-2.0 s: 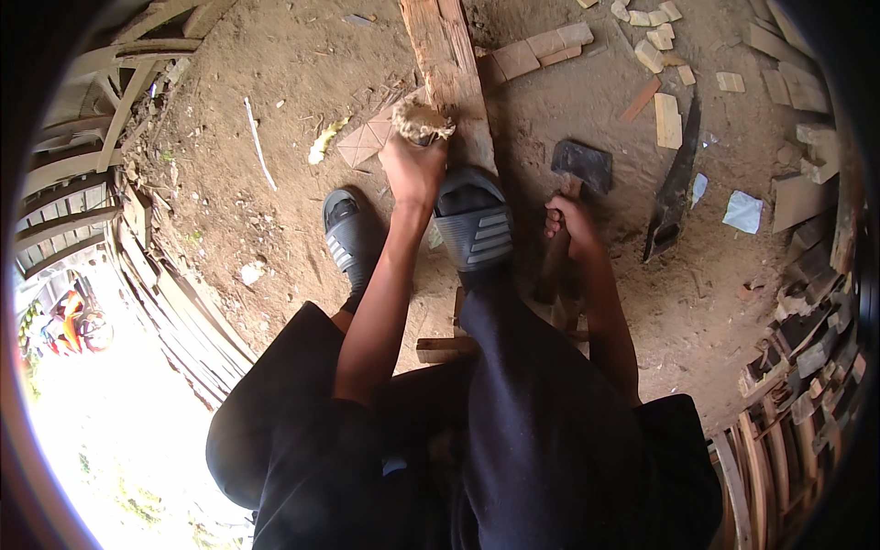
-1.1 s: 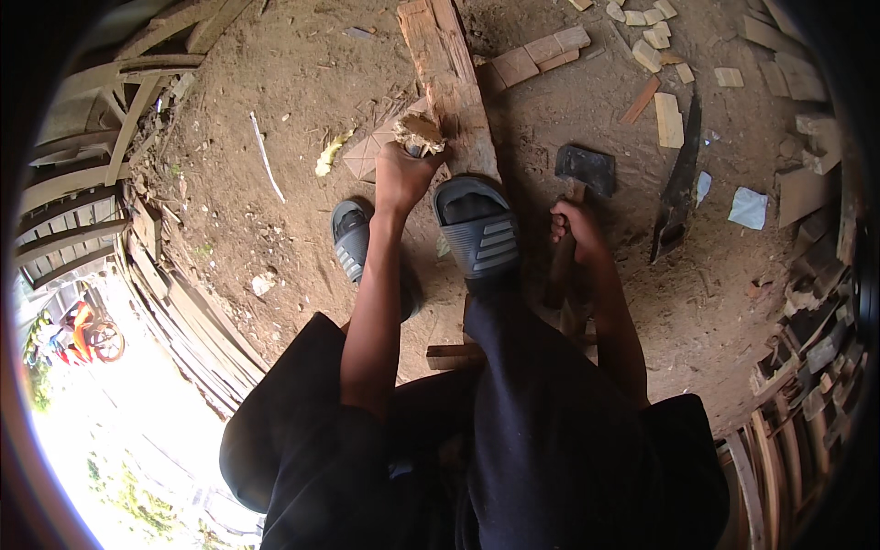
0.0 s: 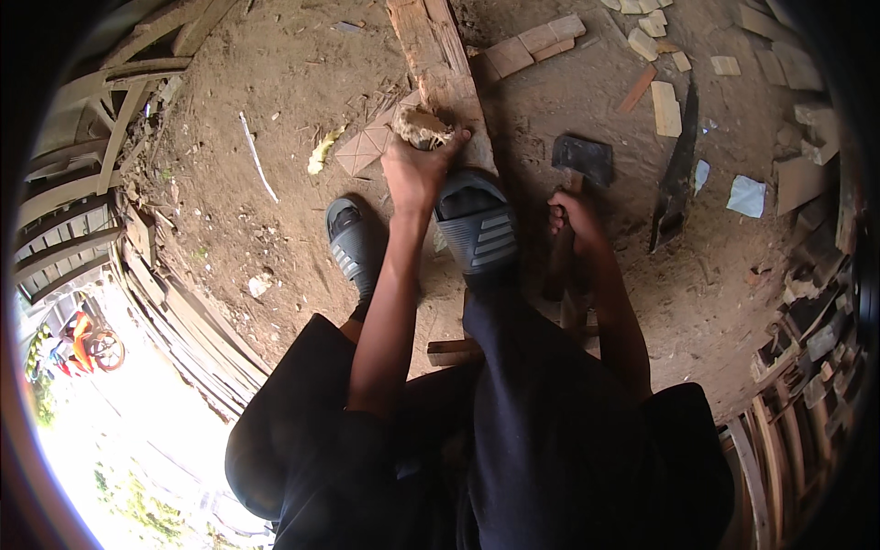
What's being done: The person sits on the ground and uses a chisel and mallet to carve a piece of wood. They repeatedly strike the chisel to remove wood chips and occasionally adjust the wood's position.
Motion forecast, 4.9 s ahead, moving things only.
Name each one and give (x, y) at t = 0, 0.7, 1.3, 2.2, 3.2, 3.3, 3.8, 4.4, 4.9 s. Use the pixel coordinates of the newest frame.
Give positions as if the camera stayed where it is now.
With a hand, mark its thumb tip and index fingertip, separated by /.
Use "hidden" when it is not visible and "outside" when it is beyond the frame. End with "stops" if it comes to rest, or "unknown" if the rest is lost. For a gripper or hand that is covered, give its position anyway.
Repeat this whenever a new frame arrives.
metal chisel with frayed handle end: (421, 143) (425, 148) (349, 165) (411, 139) (303, 72) (303, 63) (435, 48) (462, 103) (482, 50)
hatchet with wooden handle: (571, 192) (570, 193) (570, 193) (570, 193) (577, 184) (574, 181) (586, 196) stops
left hand: (463, 135)/(429, 130) (443, 141)/(437, 127) (369, 131)/(361, 131) (432, 134)/(420, 133) outside outside outside outside (501, 10)/(476, 12)
right hand: (553, 199)/(558, 206) (552, 199)/(559, 206) (552, 199)/(557, 205) (552, 199)/(558, 206) (564, 171)/(566, 186) (561, 172)/(563, 187) (576, 181)/(570, 196) (579, 177)/(573, 194) (586, 210)/(578, 214)

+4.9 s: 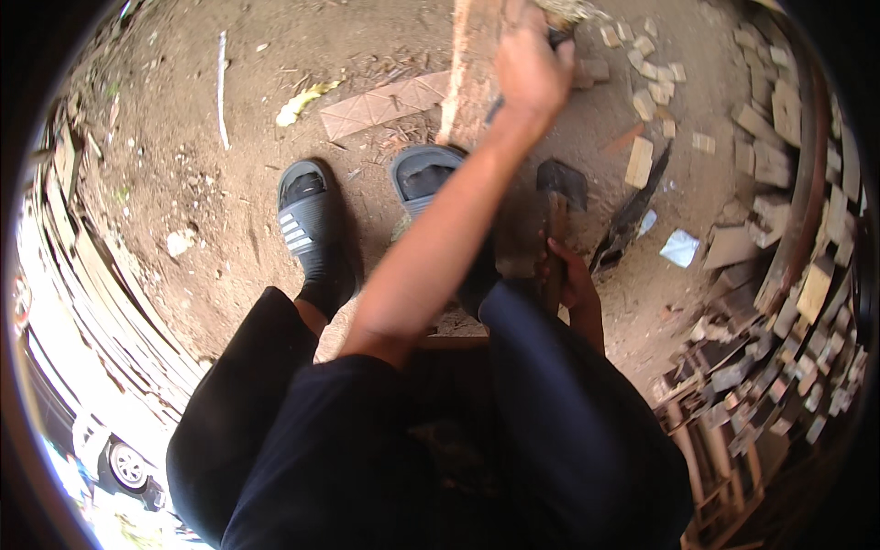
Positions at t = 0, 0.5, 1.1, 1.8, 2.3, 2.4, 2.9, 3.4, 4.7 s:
metal chisel with frayed handle end: (533, 66) (562, 82) (564, 76) (549, 66) (550, 65) (551, 64) (548, 67) (540, 67) (540, 71)
hatchet with wooden handle: (557, 220) (687, 169) (711, 73) (698, 40) (710, 21) (689, 29) (671, 39) stops
left hand: (572, 41)/(548, 31) (599, 68)/(579, 59) (596, 65)/(577, 55) (577, 46)/(557, 41) (576, 45)/(556, 40) (576, 46)/(557, 41) (575, 47)/(554, 43) (567, 44)/(544, 39) (568, 49)/(547, 45)
right hand: (552, 235)/(540, 235) (667, 210)/(671, 191) (722, 132)/(709, 101) (703, 95)/(687, 68) (704, 75)/(689, 47) (695, 86)/(679, 60) (691, 92)/(678, 69) (689, 90)/(679, 68) (682, 91)/(678, 73)

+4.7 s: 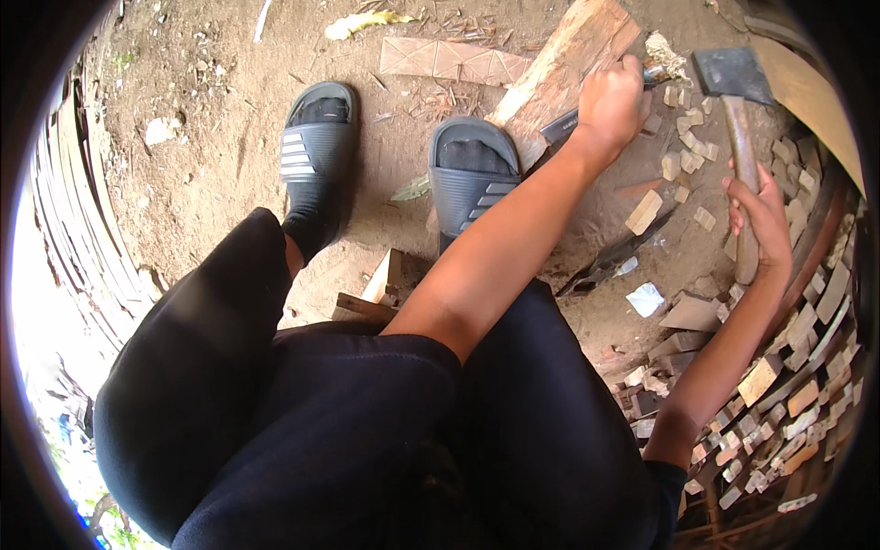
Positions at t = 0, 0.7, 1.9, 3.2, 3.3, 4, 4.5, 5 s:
metal chisel with frayed handle end: (610, 99) (614, 103) (607, 106) (602, 110) (602, 109) (605, 112) (601, 119) (607, 121)
hatchet with wooden handle: (740, 137) (763, 139) (770, 137) (734, 145) (759, 142) (744, 145) (744, 143) (784, 172)
left hand: (645, 93)/(629, 80) (646, 98)/(632, 84) (640, 101)/(626, 86) (636, 103)/(623, 89) (636, 103)/(623, 89) (637, 113)/(623, 94) (635, 116)/(622, 98) (636, 115)/(625, 102)
right hand: (728, 177)/(729, 161) (734, 181)/(734, 167) (747, 179)/(746, 161) (730, 197)/(730, 177) (742, 183)/(743, 169) (721, 183)/(723, 171) (722, 192)/(723, 180) (742, 198)/(745, 188)

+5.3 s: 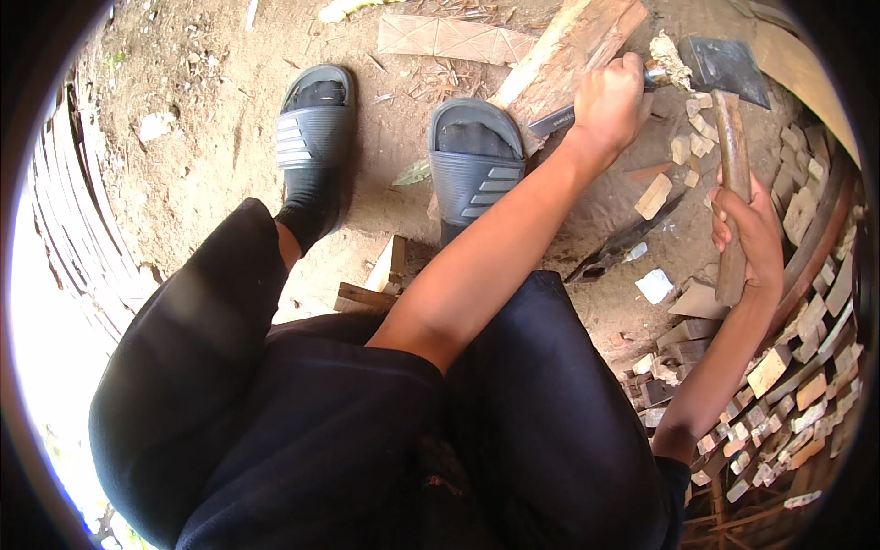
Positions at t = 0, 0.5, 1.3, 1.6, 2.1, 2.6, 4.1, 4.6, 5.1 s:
metal chisel with frayed handle end: (609, 98) (609, 101) (604, 107) (612, 81) (440, 39) hidden hidden hidden hidden
hatchet with wooden handle: (732, 140) (737, 148) (714, 152) (621, 178) (576, 187) (590, 192) stops
thick rough-carved wooden beam: (565, 62) (565, 62) (565, 62) (565, 62) (565, 62) (565, 62) (537, 74) (557, 45) (600, 63)
left hand: (643, 91)/(630, 76) (641, 96)/(627, 81) (639, 104)/(625, 86) (645, 99)/(618, 93) (511, 45)/(463, 46) unknown
right hand: (718, 194)/(720, 179) (726, 198)/(727, 186) (694, 187)/(696, 181) (601, 206)/(605, 202) (564, 175)/(587, 177) (533, 123)/(535, 125) (525, 42)/(607, 49) (529, 149)/(546, 126) (553, 108)/(585, 102)

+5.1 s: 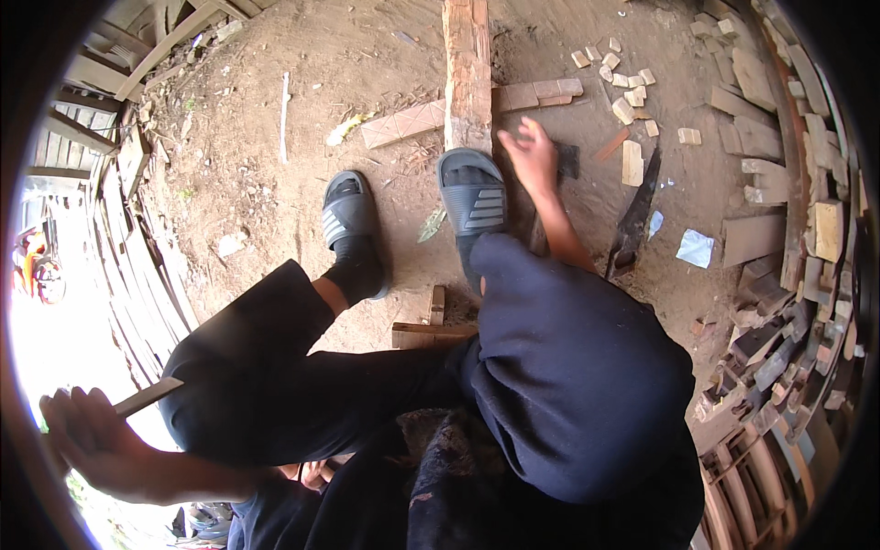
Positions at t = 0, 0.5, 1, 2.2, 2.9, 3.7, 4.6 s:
metal chisel with frayed handle end: (104, 417) (109, 433) (101, 431) (93, 420) (89, 324) (560, 149) (546, 138)
hatchet with wooden handle: (561, 176) (561, 176) (561, 176) (561, 176) (561, 176) (555, 193) (616, 181)
right hand: (498, 137)/(522, 123) (506, 123)/(543, 112) (482, 115)/(519, 94) (481, 129)/(521, 94) (536, 150)/(547, 142) (564, 174)/(547, 180) (605, 192)/(607, 187)

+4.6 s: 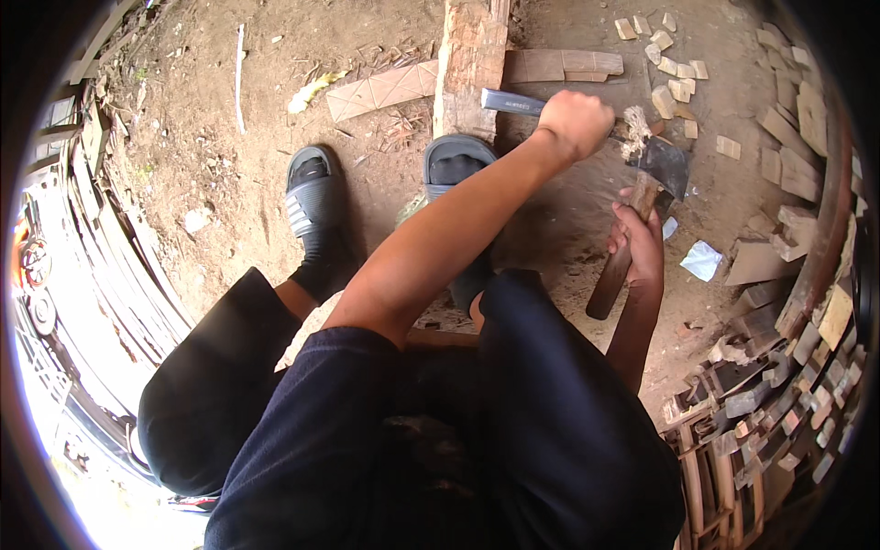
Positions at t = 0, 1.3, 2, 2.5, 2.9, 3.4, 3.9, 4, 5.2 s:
metal chisel with frayed handle end: (565, 115) (566, 110) (558, 109) (562, 107) (550, 109) (559, 106) (548, 104) stops
hatchet with wooden handle: (643, 203) (649, 200) (643, 197) (649, 201) (630, 191) (644, 199) (633, 197) (643, 198) (642, 195)
left hand: (595, 128)/(591, 127) (594, 123)/(590, 124) (587, 122)/(582, 122) (583, 120)/(579, 120) (579, 120)/(575, 121) stops

